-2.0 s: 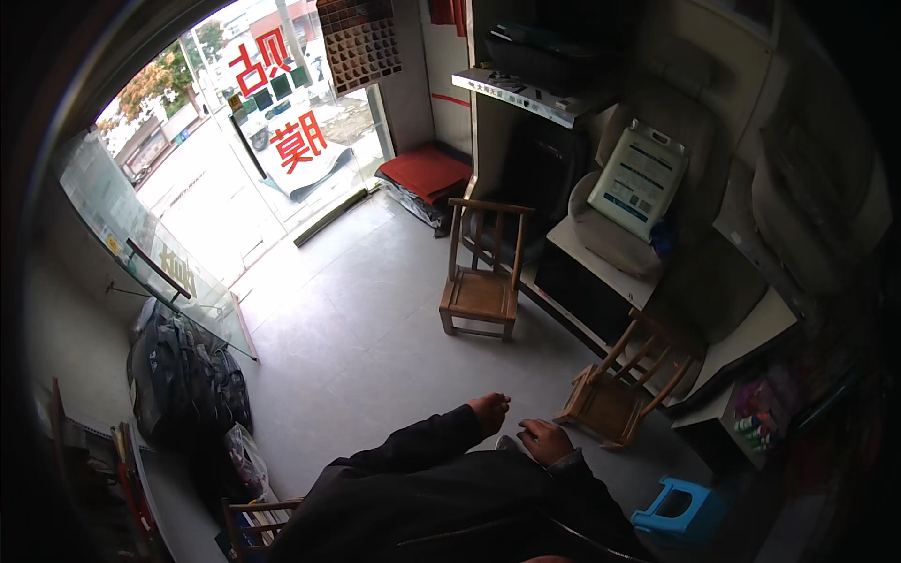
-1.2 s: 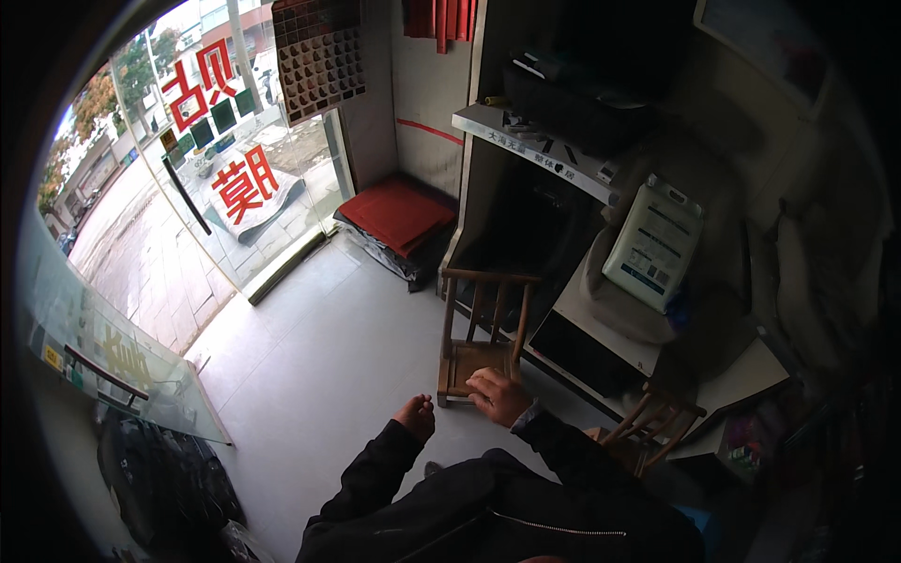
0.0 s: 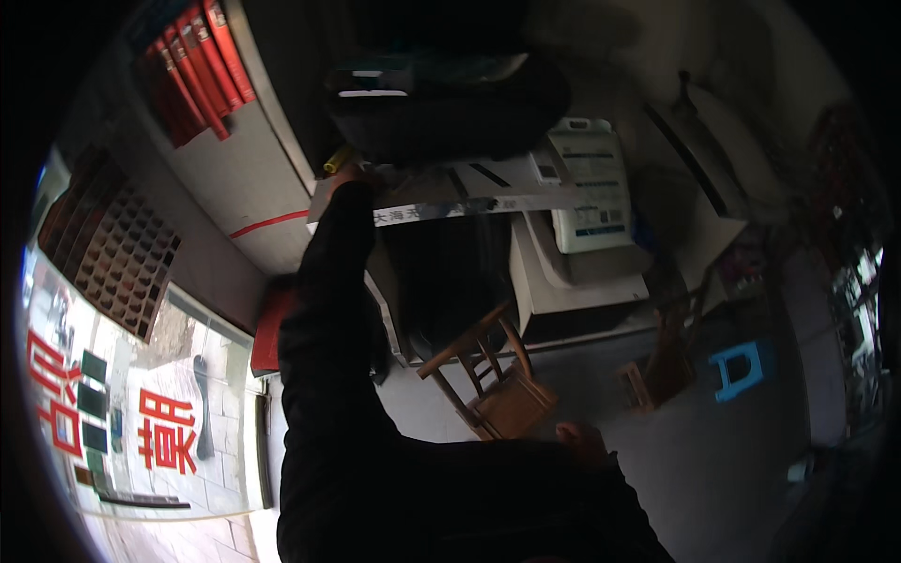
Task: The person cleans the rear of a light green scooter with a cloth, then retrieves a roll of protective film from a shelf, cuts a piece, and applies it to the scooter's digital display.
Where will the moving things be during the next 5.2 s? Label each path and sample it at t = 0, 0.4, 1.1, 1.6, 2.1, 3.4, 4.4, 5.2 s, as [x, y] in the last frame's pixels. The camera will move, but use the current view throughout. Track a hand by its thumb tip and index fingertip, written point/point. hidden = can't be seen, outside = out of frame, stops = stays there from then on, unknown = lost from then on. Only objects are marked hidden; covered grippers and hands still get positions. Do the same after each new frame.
slim utility knife: [335, 163] [327, 161] [655, 489] [728, 529] [785, 502] [839, 435] [843, 397] [841, 331]
left hand: [375, 174]/[354, 174] [320, 177]/[314, 176] [646, 497]/[653, 490] [729, 533]/[726, 536] [787, 504]/[782, 511] [844, 424]/[839, 431] [838, 386]/[835, 391] [827, 301]/[823, 304]
right hand: [557, 434]/[559, 427] [527, 449]/[527, 446] [654, 501]/[638, 500] [719, 536]/[716, 531] [780, 505]/[775, 503] [842, 437]/[839, 432] [840, 397]/[839, 398] [839, 332]/[837, 333]

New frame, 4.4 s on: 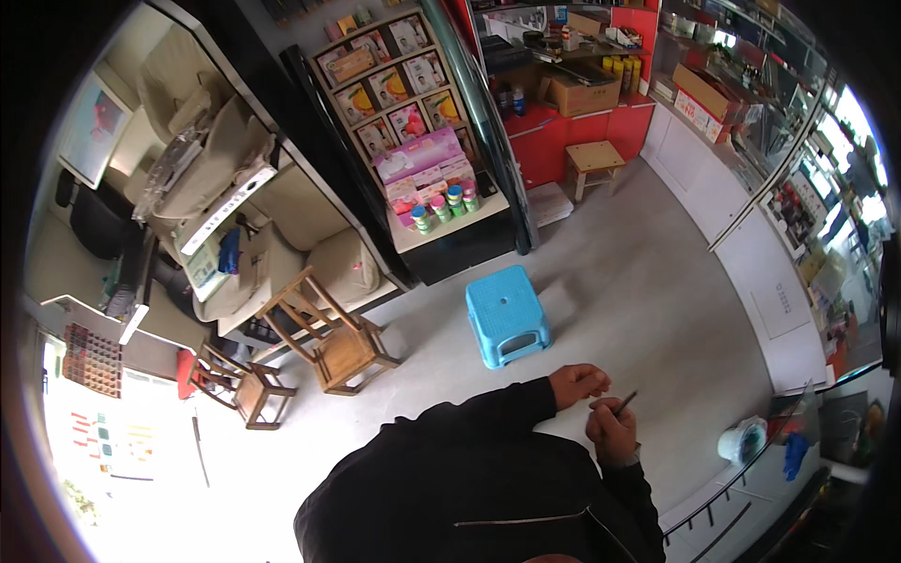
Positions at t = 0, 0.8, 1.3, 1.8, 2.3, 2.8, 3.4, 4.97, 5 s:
slim utility knife: [624, 405] [652, 217] [615, 140] [570, 98] [543, 73] [530, 79] [528, 81] [467, 7] [467, 6]
roll of green tinted film: [486, 120] [486, 120] [486, 120] [486, 120] [450, 87] [457, 90] [447, 83] stops
left hand: [600, 372]/[606, 381] [571, 172]/[576, 180] [473, 72]/[473, 77] [432, 42]/[421, 46] [414, 14]/[410, 22] [418, 10]/[415, 19] [424, 6]/[419, 15] outside outside
right hand: [598, 407]/[592, 409] [637, 223]/[633, 226] [607, 147]/[603, 149] [564, 104]/[562, 106] [537, 77]/[534, 82] [523, 84]/[520, 88] [522, 85]/[519, 89] [473, 12]/[471, 13] [473, 10]/[471, 11]

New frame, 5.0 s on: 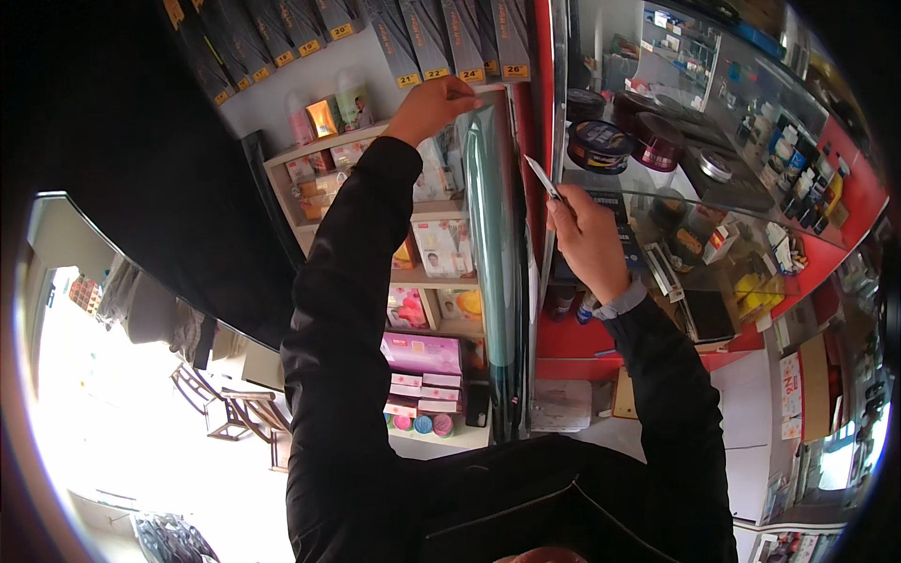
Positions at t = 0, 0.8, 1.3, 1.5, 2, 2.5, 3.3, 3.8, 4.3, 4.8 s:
slim utility knife: [545, 182] [510, 112] [504, 102] [508, 123] [512, 121] [504, 105] [506, 113] [511, 135] [516, 156] [516, 172]
right hand: [553, 205]/[550, 200] [517, 127]/[527, 135] [518, 122]/[520, 125] [522, 142]/[523, 141] [530, 143]/[537, 143] [511, 118]/[519, 127] [514, 129]/[523, 135] [518, 146]/[528, 154] [524, 167]/[535, 176] [525, 184]/[534, 193]

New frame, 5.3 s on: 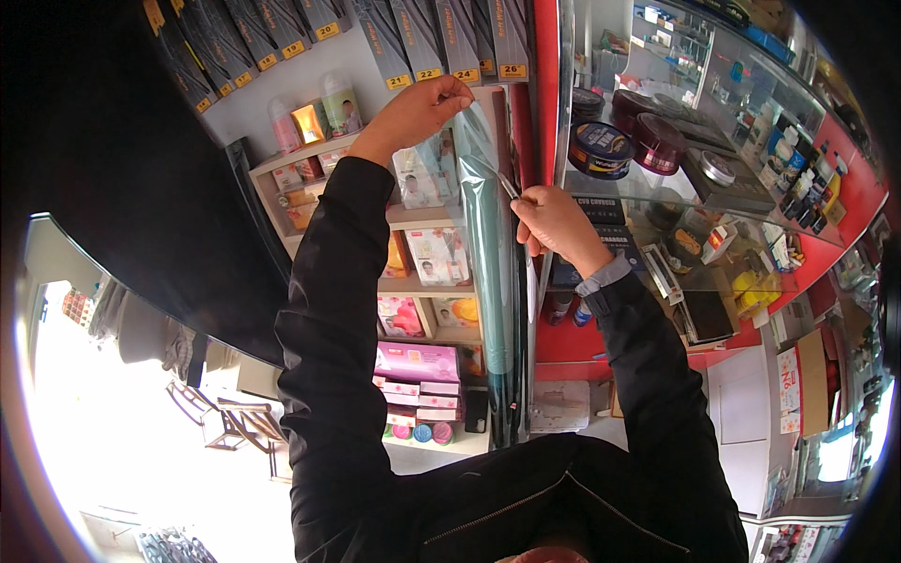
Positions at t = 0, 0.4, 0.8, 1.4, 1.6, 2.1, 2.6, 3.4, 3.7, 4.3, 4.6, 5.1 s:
slim utility knife: [511, 190] [505, 195] [496, 201] [476, 195] [461, 199] [396, 250] [463, 384] outside outside outside outside [168, 539]
cut piece of tinted film: hidden hidden hidden [444, 155] [445, 152] [417, 126] [372, 416] outside outside hidden hidden hidden
left hand: [469, 101]/[464, 103] [462, 104]/[458, 105] [457, 105]/[454, 106] [447, 105]/[446, 105] [443, 106]/[441, 107] [381, 84]/[381, 82] [360, 444]/[361, 439] outside outside unknown
right hand: [517, 204]/[521, 222] [510, 206]/[515, 226] [495, 207]/[499, 226] [476, 204]/[475, 224] [458, 204]/[456, 222] [405, 262]/[410, 273] [459, 402]/[460, 401] outside outside outside outside [170, 543]/[174, 546]

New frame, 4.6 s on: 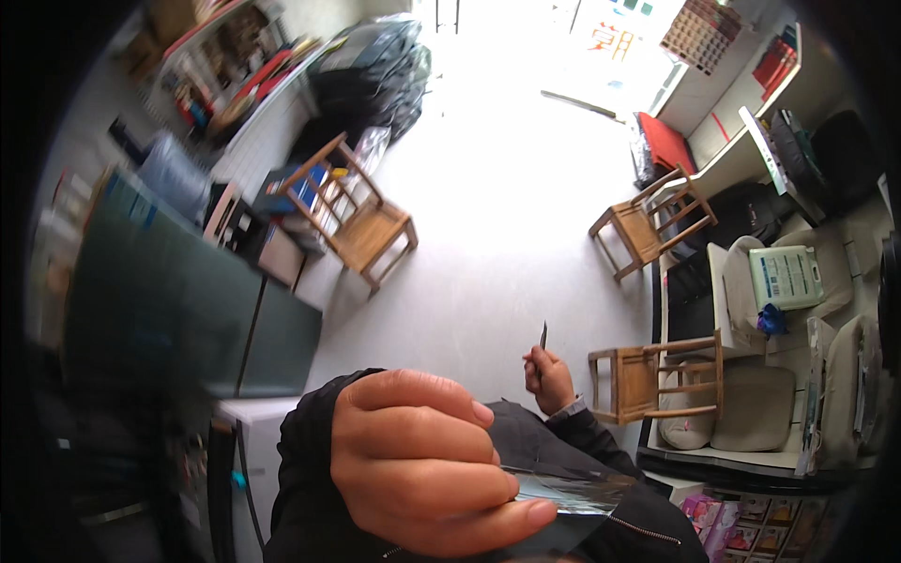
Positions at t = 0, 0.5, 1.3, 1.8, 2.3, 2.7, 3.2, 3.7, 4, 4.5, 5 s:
slim utility knife: [543, 339] [545, 160] [546, 52] [533, 19] [534, 11] [522, 1] outside outside outside outside outside
cut piece of tinted film: [563, 504] [564, 24] outside outside outside outside outside outside outside outside outside
left hand: [532, 500]/[544, 516] [552, 30]/[556, 17] outside outside outside outside outside outside outside outside outside
right hand: [537, 347]/[526, 358] [538, 163]/[534, 170] [541, 53]/[538, 56] [531, 20]/[531, 23] [531, 11]/[530, 13] [521, 2]/[521, 3] outside outside outside outside outside

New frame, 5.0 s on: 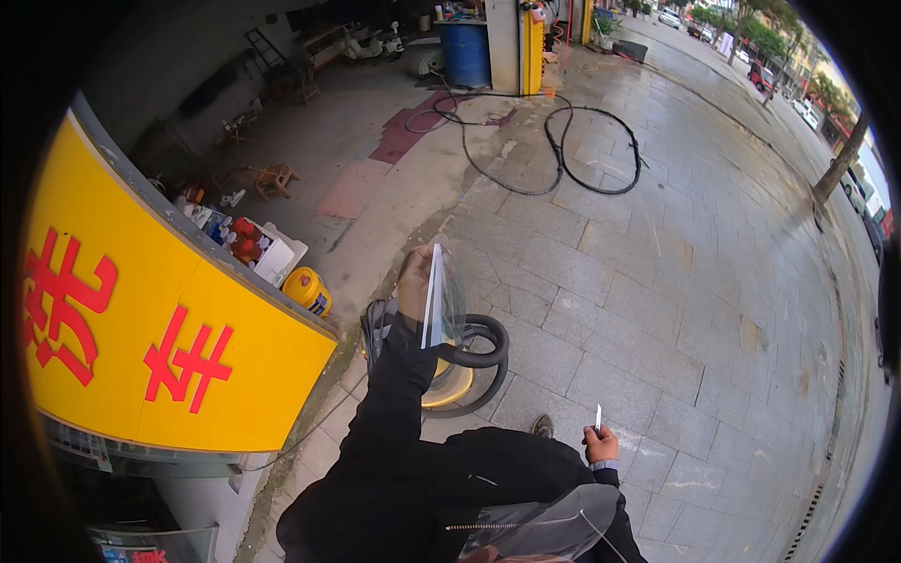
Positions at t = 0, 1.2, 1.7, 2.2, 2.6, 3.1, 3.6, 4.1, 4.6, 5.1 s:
slim utility knife: [598, 419] [465, 69] [417, 52] [389, 39] [365, 36] [356, 33] [352, 40] [363, 27] [387, 26] [395, 18]
cut piece of tinted film: [429, 296] [449, 80] [405, 64] [377, 48] [356, 44] [347, 42] [350, 43] [356, 32] [382, 29] [392, 19]
dark blue-gray towel: hidden hidden hidden hidden [372, 8] [372, 8] [372, 8] [372, 8] [373, 3] [347, 14]
left hand: [441, 263]/[440, 253] [457, 72]/[454, 70] [407, 60]/[407, 59] [378, 46]/[377, 45] [353, 48]/[346, 45] [338, 46]/[335, 46] [333, 43]/[332, 43] [345, 29]/[345, 29] [384, 8]/[385, 7] [359, 3]/[357, 3]
right hand: [585, 428]/[585, 433] [463, 72]/[459, 74] [416, 55]/[415, 57] [387, 42]/[386, 41] [363, 39]/[362, 38] [354, 36]/[353, 36] [351, 42]/[351, 42] [361, 30]/[361, 29] [384, 28]/[383, 28] [392, 19]/[392, 19]

